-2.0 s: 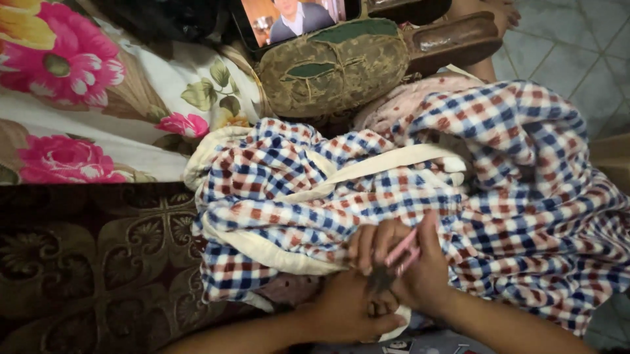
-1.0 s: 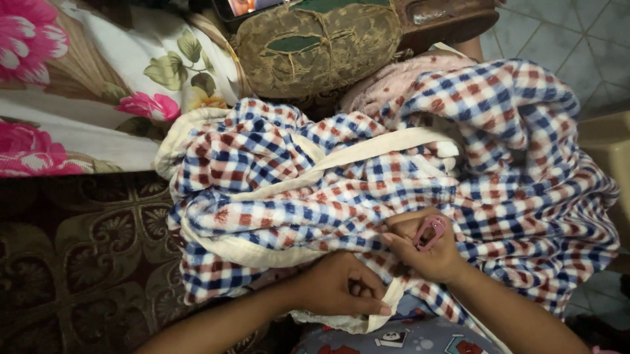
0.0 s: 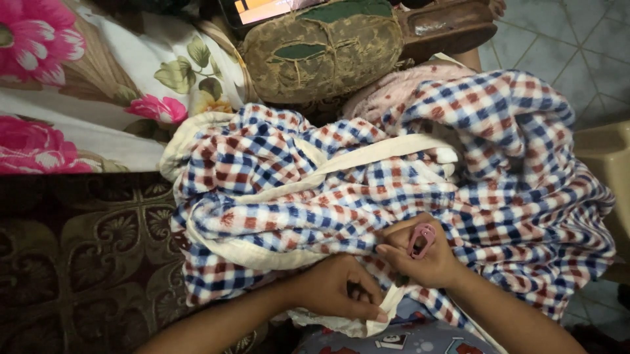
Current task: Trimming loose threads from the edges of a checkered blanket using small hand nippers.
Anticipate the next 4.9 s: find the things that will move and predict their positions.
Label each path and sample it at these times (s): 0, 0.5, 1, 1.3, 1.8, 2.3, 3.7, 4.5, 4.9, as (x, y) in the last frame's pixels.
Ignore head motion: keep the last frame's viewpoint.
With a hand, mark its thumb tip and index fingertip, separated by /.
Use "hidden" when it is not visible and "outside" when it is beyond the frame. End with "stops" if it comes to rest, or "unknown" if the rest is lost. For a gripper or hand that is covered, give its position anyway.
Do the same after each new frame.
left hand: (380, 320)/(374, 320) (381, 319)/(374, 321) (378, 318)/(373, 320) (378, 318)/(372, 320) (378, 318)/(372, 318) (387, 307)/(377, 312) (379, 311)/(370, 317) (376, 312)/(360, 319) (375, 311)/(365, 317)
right hand: (383, 250)/(390, 264) (382, 254)/(419, 266) (380, 245)/(420, 258) (381, 248)/(419, 260) (399, 234)/(420, 259) (392, 233)/(412, 255) (379, 249)/(421, 258) (386, 244)/(408, 266) (382, 248)/(419, 259)

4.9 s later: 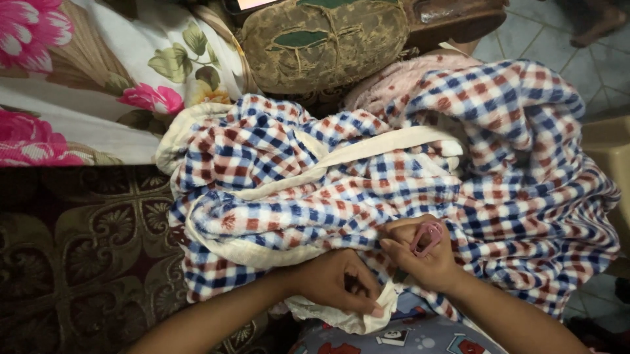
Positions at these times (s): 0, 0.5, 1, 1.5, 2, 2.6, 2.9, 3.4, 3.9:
pink thread nippers: (424, 241) (420, 242) (415, 250) (426, 243) (431, 244) (422, 241) (419, 244) (419, 237) (412, 246)
right hand: (384, 248)/(422, 260) (381, 247)/(414, 263) (377, 255)/(412, 268) (392, 240)/(424, 258) (393, 242)/(417, 264) (384, 244)/(414, 261) (380, 249)/(414, 263) (385, 236)/(415, 255) (376, 250)/(410, 264)

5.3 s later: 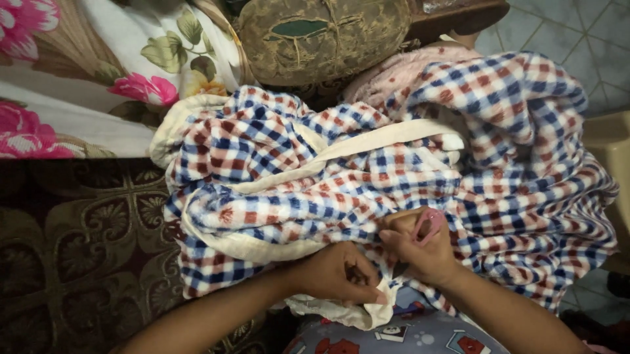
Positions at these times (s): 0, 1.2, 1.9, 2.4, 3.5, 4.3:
pink thread nippers: (421, 233) (418, 235) (416, 234) (418, 237) (410, 232) (408, 233)
left hand: (379, 304)/(360, 308) (376, 307)/(367, 309) (374, 307)/(365, 309) (382, 299)/(352, 307) (373, 301)/(344, 305) (370, 306)/(343, 309)
right hand: (385, 238)/(407, 258) (376, 239)/(410, 255) (378, 236)/(403, 258) (385, 234)/(417, 252) (372, 234)/(402, 253) (370, 237)/(396, 256)

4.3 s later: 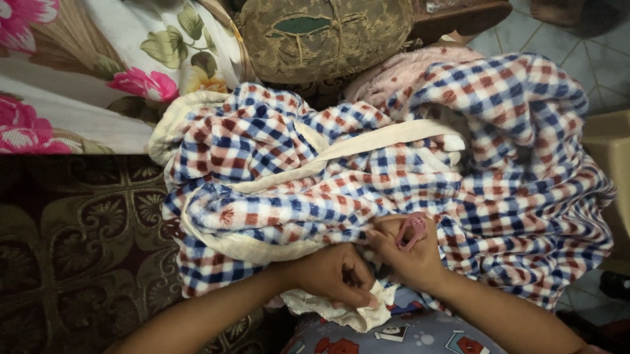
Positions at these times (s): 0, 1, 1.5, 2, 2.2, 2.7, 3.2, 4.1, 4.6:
pink thread nippers: (409, 234) (407, 236) (400, 242) (391, 254) (422, 233) (484, 246) (436, 209) (436, 216) (436, 216)
checkered blanket with cream trim: (395, 180) (397, 181) (397, 182) (395, 181) (395, 181) (399, 179) (410, 190) (418, 196) (411, 197)
left hand: (371, 307)/(344, 309) (371, 312)/(347, 312) (369, 311)/(342, 311) (365, 310)/(348, 308) (365, 313)/(345, 316) (355, 263)/(347, 263) (340, 202)/(355, 185) (393, 291)/(395, 259) (365, 289)/(360, 271)
right hand: (372, 237)/(398, 257) (370, 239)/(403, 254) (363, 248)/(396, 261) (360, 257)/(391, 270) (392, 238)/(414, 203) (464, 276)/(462, 277) (406, 211)/(436, 215) (405, 219)/(434, 219) (409, 222)/(437, 221)

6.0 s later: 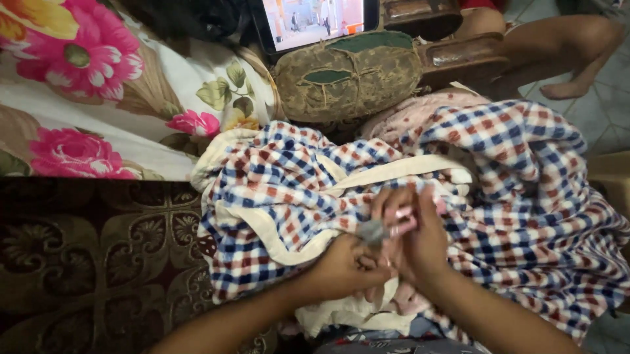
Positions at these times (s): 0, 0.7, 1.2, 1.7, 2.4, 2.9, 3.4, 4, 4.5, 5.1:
pink thread nippers: (394, 224) (415, 220) (418, 221) (415, 224) (411, 222) (410, 224) stops
left hand: (388, 277)/(387, 267) (386, 281)/(376, 291) (388, 285)/(376, 292) (388, 289)/(375, 294) (384, 292)/(374, 294) (383, 292)/(371, 296) stops
right hand: (434, 186)/(396, 221) (396, 204)/(411, 221) (396, 206)/(413, 223) (388, 212)/(414, 227) (382, 217)/(404, 238) (384, 211)/(405, 228) (383, 216)/(409, 230) (377, 227)/(407, 244) (385, 216)/(406, 235) (381, 220)/(399, 238)

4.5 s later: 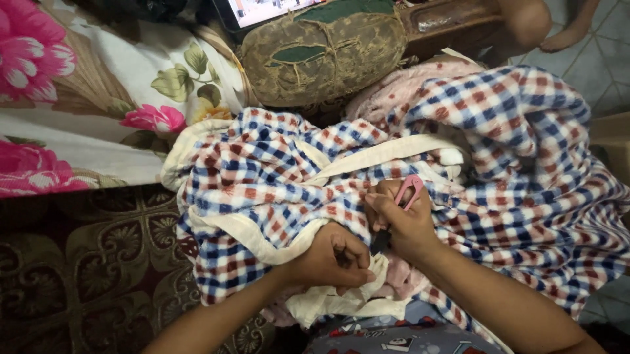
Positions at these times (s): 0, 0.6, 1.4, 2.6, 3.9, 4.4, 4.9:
pink thread nippers: (400, 206) (397, 211) (426, 194) (469, 213) (428, 232) (414, 222) (410, 220)
checkered blanket with cream trim: (401, 190) (400, 189) (400, 187) (398, 178) (391, 180) stops
left hand: (370, 283)/(356, 287) (369, 282)/(357, 284) (370, 260)/(358, 270) (362, 240)/(376, 200) (368, 247)/(375, 212) (373, 243)/(360, 219) (369, 244)/(364, 244)
right hand: (371, 199)/(394, 218) (367, 204)/(386, 222) (415, 162)/(424, 191) (483, 188)/(453, 208) (413, 232)/(391, 227) (379, 236)/(379, 222) (377, 228)/(378, 218)

